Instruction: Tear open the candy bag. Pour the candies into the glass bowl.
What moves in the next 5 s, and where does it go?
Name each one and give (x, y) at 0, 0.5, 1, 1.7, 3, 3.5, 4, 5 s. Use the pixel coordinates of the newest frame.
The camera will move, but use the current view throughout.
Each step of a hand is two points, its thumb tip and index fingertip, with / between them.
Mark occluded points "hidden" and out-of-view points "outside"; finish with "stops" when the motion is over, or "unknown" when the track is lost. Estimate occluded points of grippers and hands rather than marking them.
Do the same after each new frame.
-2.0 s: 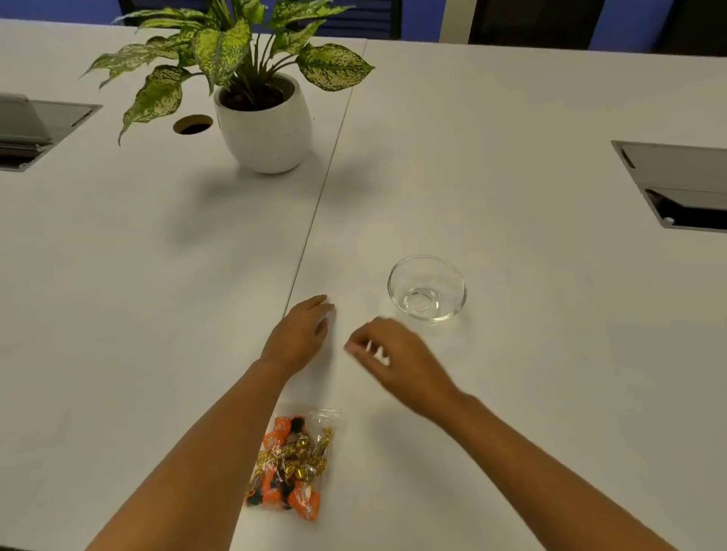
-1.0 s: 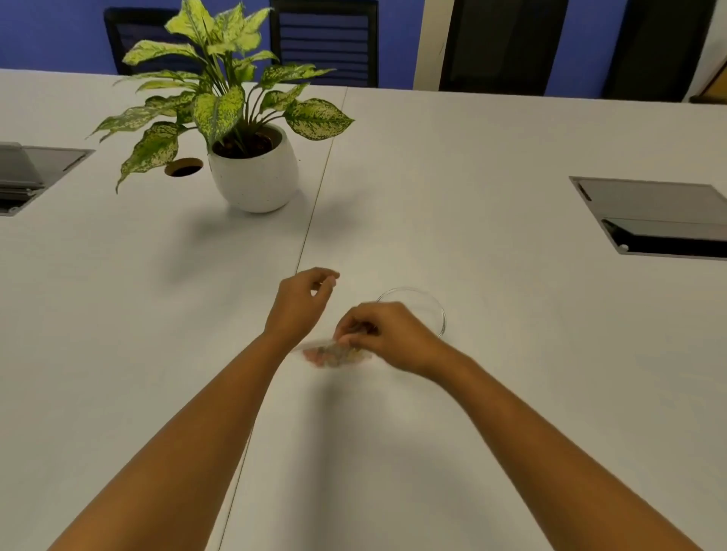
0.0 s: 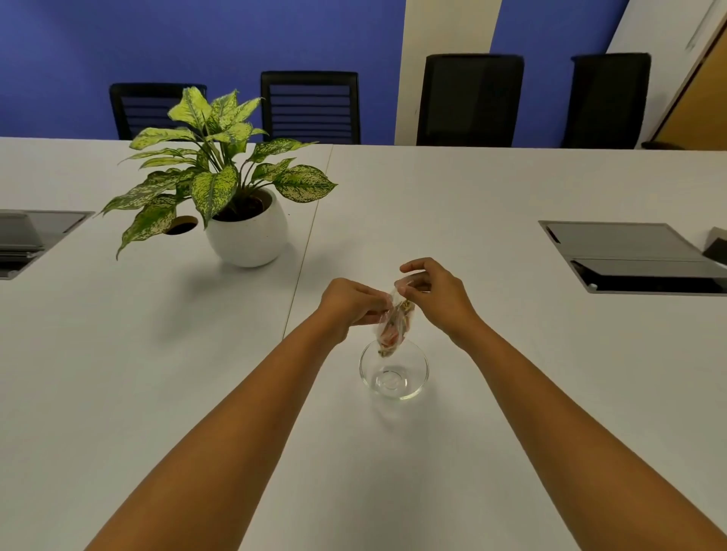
clear plastic candy bag: (394, 323) (391, 316) (390, 314) (398, 326) (402, 328) (407, 340) (403, 333) (418, 329)
orange, black and gold wrapped candies: (394, 328) (391, 329) (389, 328) (398, 335) (401, 333) (406, 346) (401, 340) (424, 330)
right hand: (401, 286)/(403, 268) (398, 283)/(398, 291) (402, 295)/(399, 294) (408, 295)/(403, 298) (422, 306)/(422, 304) (428, 308)/(419, 308) (414, 325)/(415, 301) (444, 315)/(439, 315)

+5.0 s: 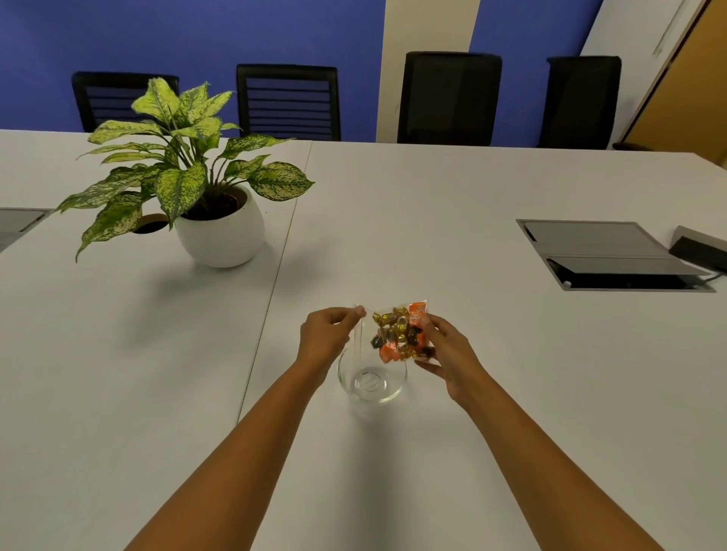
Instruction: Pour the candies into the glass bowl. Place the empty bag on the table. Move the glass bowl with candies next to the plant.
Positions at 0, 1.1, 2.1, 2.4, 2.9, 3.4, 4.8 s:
clear plastic candy bag: (395, 333) (378, 327) (303, 441) (277, 528) outside outside hidden
glass bowl: (371, 374) (371, 374) (371, 374) (371, 374) (371, 374) (371, 374) (312, 254)
orange, black and gold wrapped candies: (402, 333) (367, 379) (367, 379) (367, 379) (367, 379) (367, 379) (309, 259)
left hand: (361, 307)/(359, 313) (348, 321)/(350, 320) (247, 386)/(251, 393) (228, 394)/(235, 400) (238, 389)/(240, 393) (301, 352)/(310, 354) (286, 241)/(292, 245)
right hand: (422, 318)/(417, 317) (414, 305)/(411, 306) (333, 418)/(329, 410) (290, 467)/(279, 467) (256, 492)/(252, 471) (363, 379)/(388, 334) (314, 282)/(332, 236)

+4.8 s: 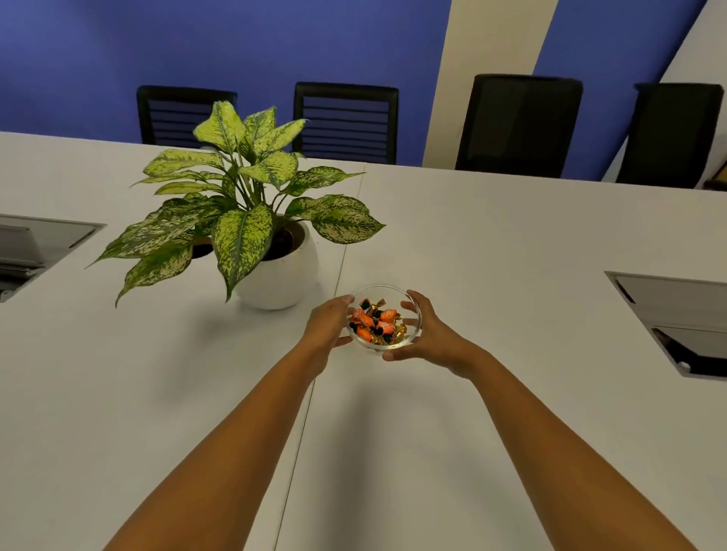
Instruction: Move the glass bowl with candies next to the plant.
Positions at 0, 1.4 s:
glass bowl: (382, 318) (345, 317)
orange, black and gold wrapped candies: (377, 324) (343, 321)
left hand: (352, 298)/(355, 300) (323, 309)/(313, 301)
right hand: (384, 355)/(404, 294) (366, 341)/(381, 299)

